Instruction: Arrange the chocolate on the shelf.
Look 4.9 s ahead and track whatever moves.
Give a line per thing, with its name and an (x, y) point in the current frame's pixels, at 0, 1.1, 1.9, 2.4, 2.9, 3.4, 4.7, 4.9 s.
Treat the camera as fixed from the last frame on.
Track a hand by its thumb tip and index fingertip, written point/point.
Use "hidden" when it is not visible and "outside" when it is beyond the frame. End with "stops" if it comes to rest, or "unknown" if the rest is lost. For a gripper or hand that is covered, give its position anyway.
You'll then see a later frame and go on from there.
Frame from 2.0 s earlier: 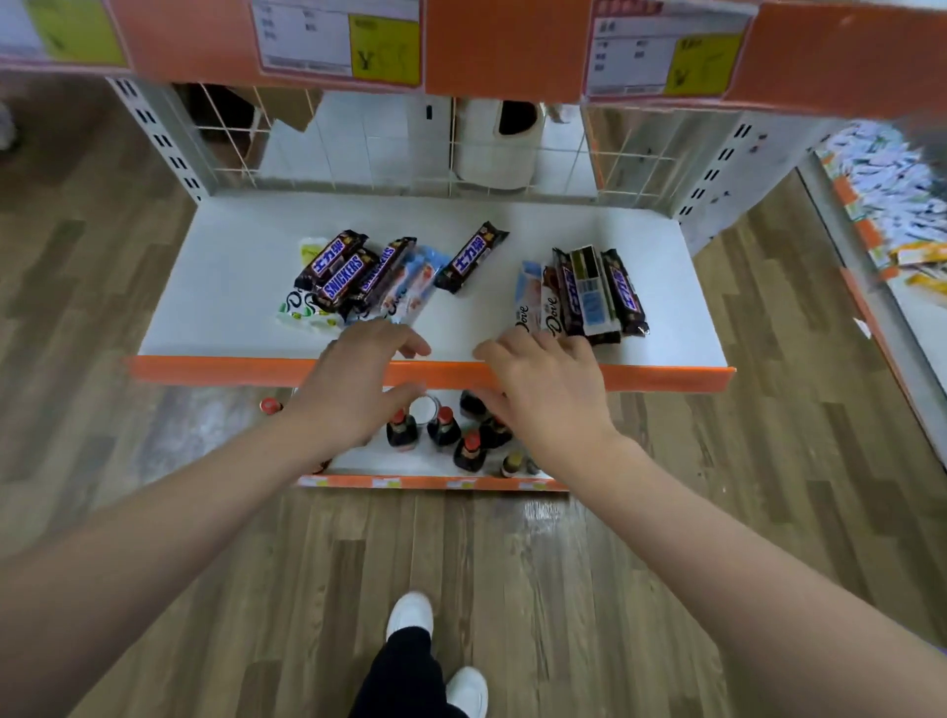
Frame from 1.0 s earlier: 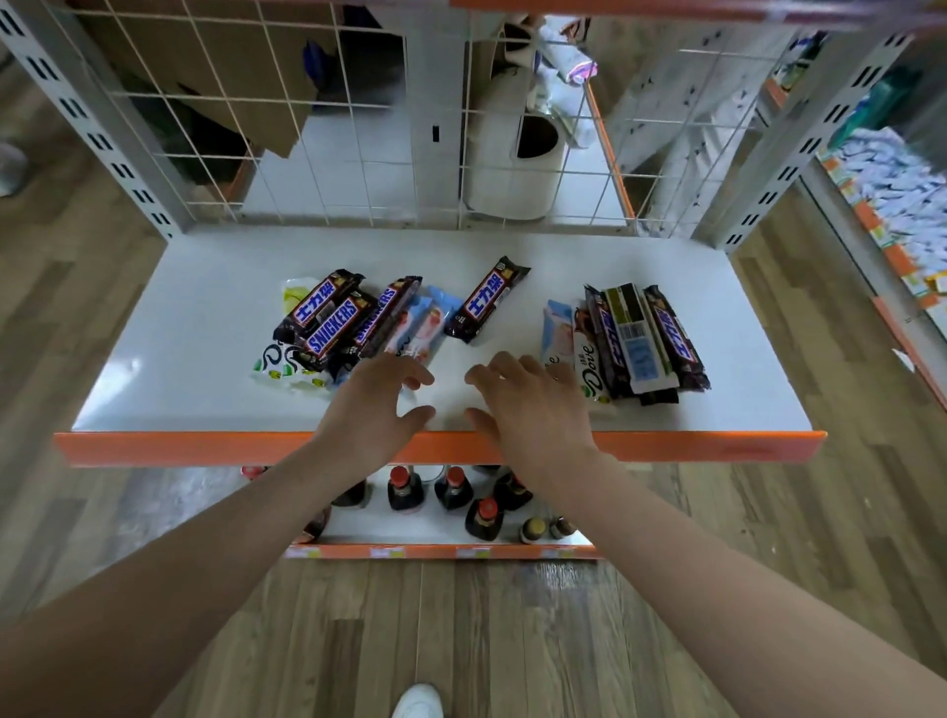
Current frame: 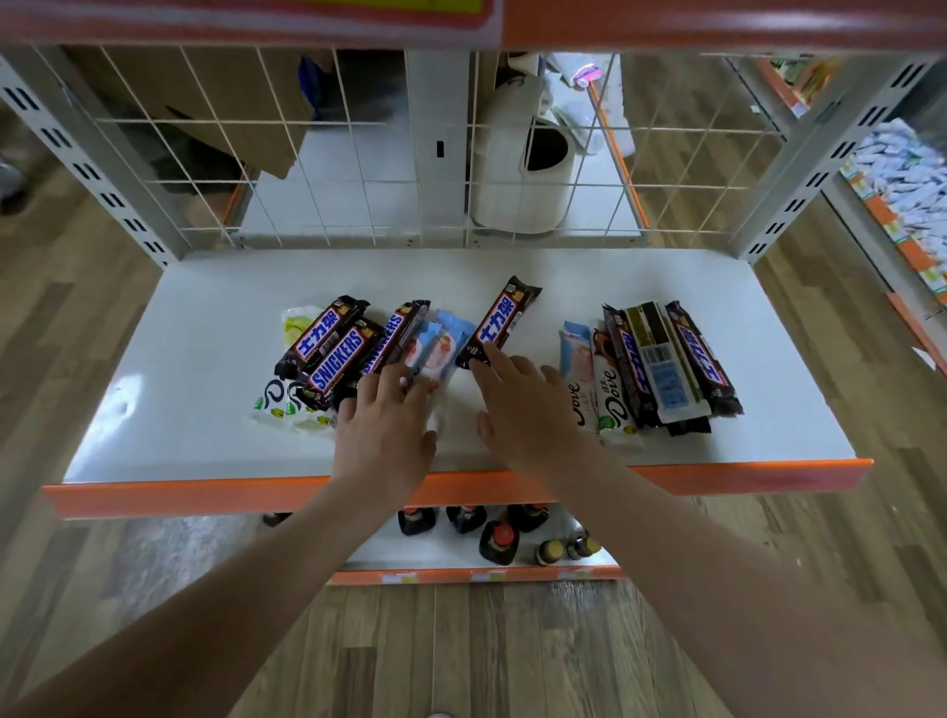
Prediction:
brown Snickers bar: (499, 321) (474, 394) (483, 401) (489, 408) (499, 407) (497, 415) (576, 635) (635, 692)
brown Snickers bar: (339, 363) (345, 359) (410, 381) (424, 378) (437, 391) (431, 391) (326, 604) hidden
left hand: (437, 420)/(427, 362) (364, 392)/(349, 368) (383, 402)/(405, 358) (418, 388)/(416, 357) (432, 400)/(425, 359) (430, 401)/(419, 365) (340, 626)/(327, 468) outside/(149, 470)
right hand: (475, 406)/(472, 350) (487, 427)/(465, 388) (480, 422)/(474, 390) (478, 423)/(480, 384) (490, 412)/(487, 375) (508, 414)/(493, 379) outside/(658, 659) outside

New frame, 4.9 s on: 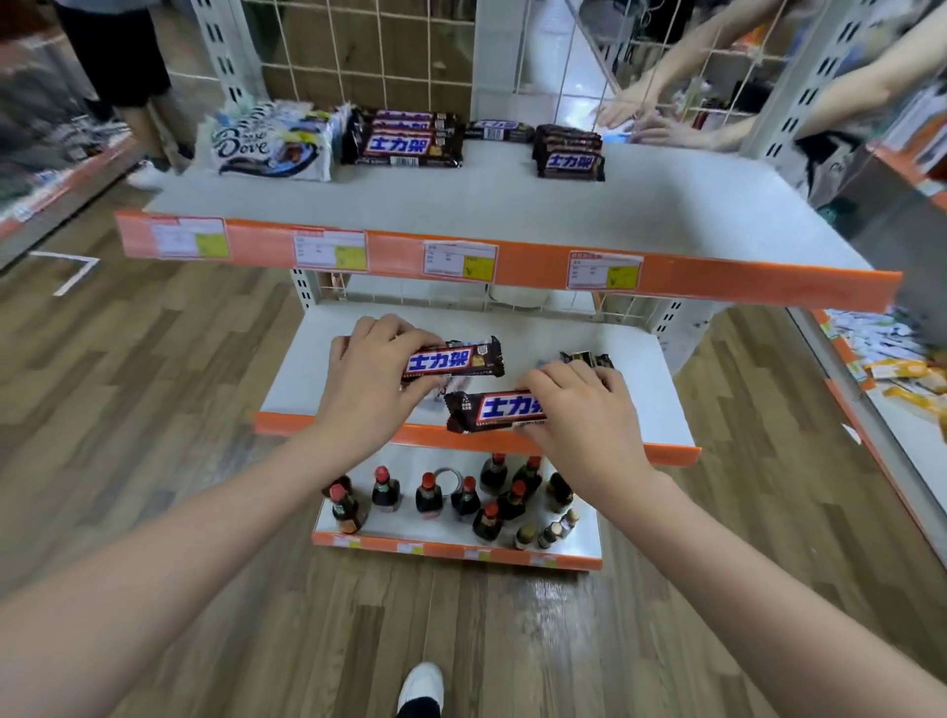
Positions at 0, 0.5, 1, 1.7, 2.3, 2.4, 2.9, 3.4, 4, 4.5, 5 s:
brown Snickers bar: (513, 409) (543, 340) (583, 257) (541, 200) (476, 156) (474, 153) (504, 148) (562, 133) (580, 136) (570, 115) (567, 112)
brown Snickers bar: (444, 360) (456, 287) (485, 204) (444, 157) (389, 131) (384, 125) (414, 121) (469, 108) (497, 106) (495, 125) (494, 129)
left hand: (439, 374)/(440, 339) (453, 300)/(456, 260) (484, 216)/(480, 173) (441, 167)/(439, 129) (382, 141)/(383, 107) (379, 135)/(379, 101) (409, 126)/(409, 95) (465, 113)/(468, 86) (497, 108)/(497, 91) (498, 129)/(497, 101) (495, 132)/(495, 106)
right hand: (523, 432)/(533, 395) (550, 373)/(567, 326) (584, 300)/(604, 245) (549, 237)/(559, 188) (486, 205)/(498, 161) (484, 202)/(496, 156) (508, 192)/(523, 147) (566, 183)/(578, 136) (582, 171)/(592, 137) (569, 139)/(579, 111) (565, 137)/(574, 108)

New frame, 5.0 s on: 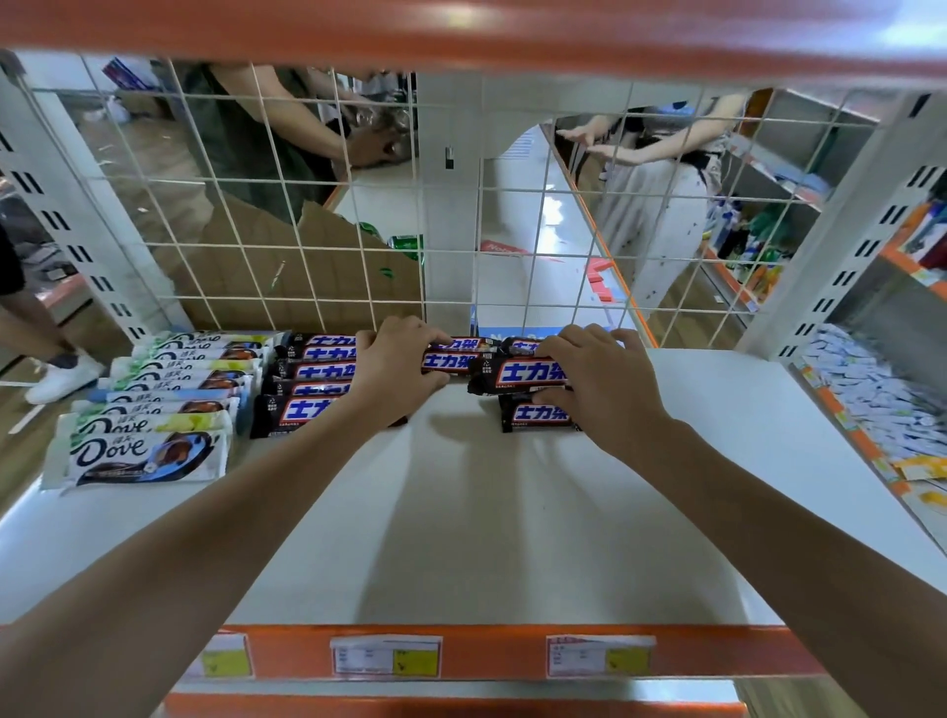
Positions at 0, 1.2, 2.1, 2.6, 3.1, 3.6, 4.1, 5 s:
brown Snickers bar: (533, 375) (439, 400) (320, 421) (317, 428) (317, 429) (324, 434) stops
left hand: (449, 366)/(448, 331) (335, 385)/(337, 346) (236, 428)/(239, 385) (252, 430)/(255, 387) (273, 437)/(282, 391) (326, 486)/(334, 432) (416, 667)/(419, 595) outside
right hand: (533, 390)/(542, 349) (426, 418)/(440, 368) (307, 435)/(314, 391) (296, 445)/(309, 400) (322, 453)/(346, 407) (385, 497)/(418, 445) (511, 677)/(533, 614) outside

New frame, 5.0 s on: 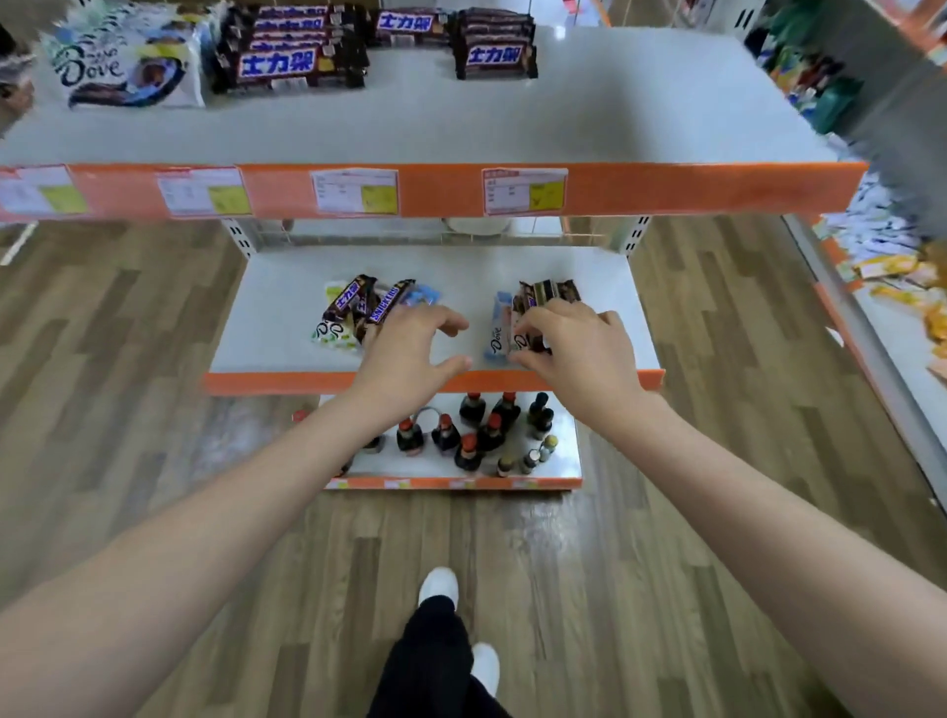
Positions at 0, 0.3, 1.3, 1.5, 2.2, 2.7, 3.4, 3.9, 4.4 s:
light blue and pink Dove bar: (500, 326) (500, 326) (500, 326) (495, 319) (478, 314) (478, 316) (462, 301) (449, 315) (440, 326)
white and brown Dove bar: (516, 327) (516, 327) (516, 327) (507, 328) (488, 340) (491, 341) (475, 338) (480, 352) (471, 372)
left hand: (471, 353)/(465, 318) (481, 359)/(476, 336) (506, 347)/(509, 324) (492, 346)/(497, 325) (466, 334)/(471, 319) (479, 330)/(466, 306) (463, 316)/(445, 306) (438, 336)/(421, 325) (424, 347)/(414, 331)
right hand: (511, 346)/(520, 324) (524, 352)/(529, 334) (515, 378)/(517, 364) (500, 379)/(500, 363) (498, 340)/(484, 312) (496, 342)/(482, 316) (487, 358)/(483, 327) (496, 371)/(496, 340) (489, 392)/(488, 353)

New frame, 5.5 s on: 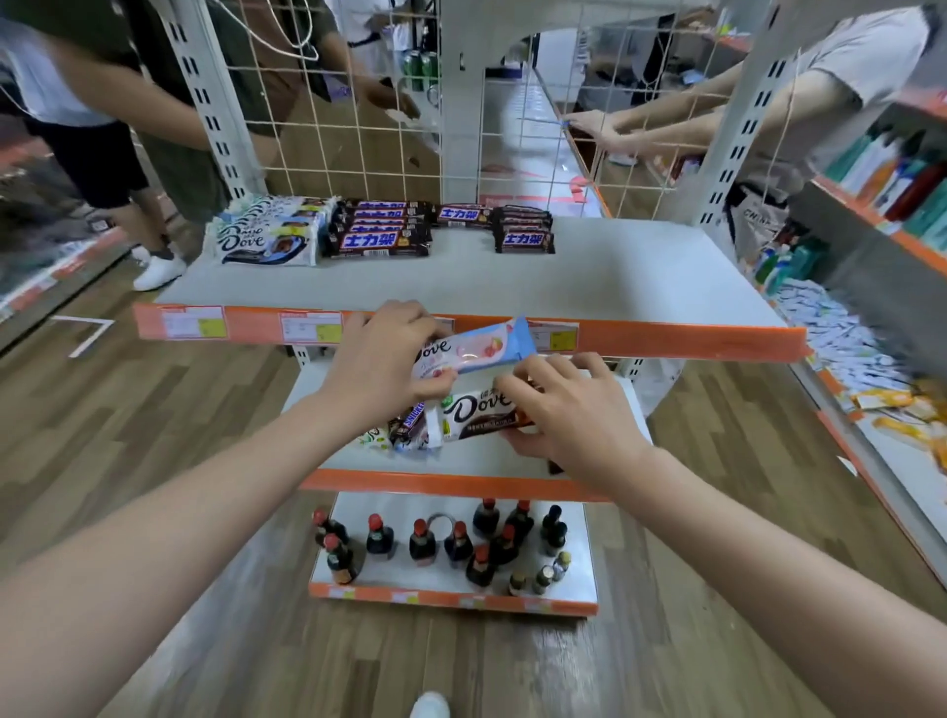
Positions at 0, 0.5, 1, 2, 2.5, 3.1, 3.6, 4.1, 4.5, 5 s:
light blue and pink Dove bar: (471, 349) (473, 290) (436, 221) (259, 233) (255, 244) (252, 250) (220, 247) (239, 238) hidden hidden
white and brown Dove bar: (493, 407) (496, 346) (464, 269) (317, 235) (306, 227) (304, 239) (273, 248) (250, 260) stops
left hand: (454, 373)/(447, 332) (461, 309)/(455, 270) (416, 234)/(417, 203) (247, 249)/(251, 216) (244, 255)/(248, 222) (250, 260)/(247, 232) (221, 266)/(216, 224) (199, 275)/(188, 225) (209, 270)/(206, 231) (233, 260)/(230, 224)
right hand: (513, 426)/(517, 390) (513, 361)/(517, 325) (472, 274)/(476, 249) (326, 250)/(336, 219) (313, 238)/(323, 209) (311, 250)/(322, 220) (279, 264)/(286, 231) (249, 279)/(256, 242) (251, 284)/(253, 242) (285, 275)/(286, 232)

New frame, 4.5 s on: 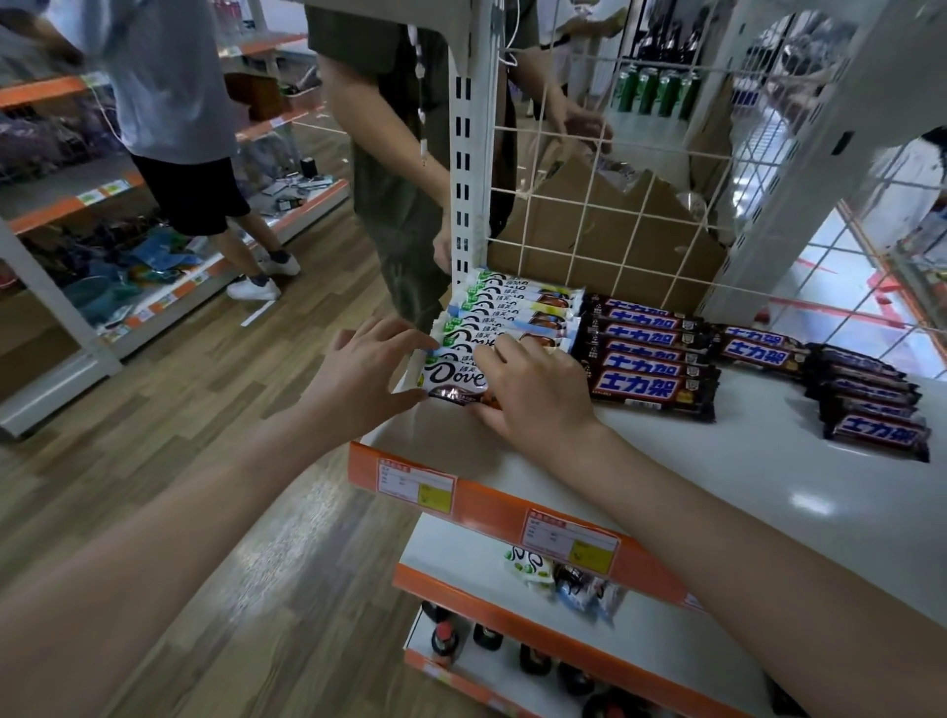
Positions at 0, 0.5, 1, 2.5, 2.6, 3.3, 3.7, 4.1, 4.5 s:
left hand: (433, 394)/(438, 341) (466, 393)/(471, 341) (665, 431)/(675, 375) outside outside outside outside/(757, 707) (729, 697)/(734, 663) (761, 700)/(761, 670)
right hand: (476, 417)/(493, 369) (522, 418)/(540, 366) (755, 488)/(801, 440) outside outside outside outside outside (813, 705)/(834, 688)

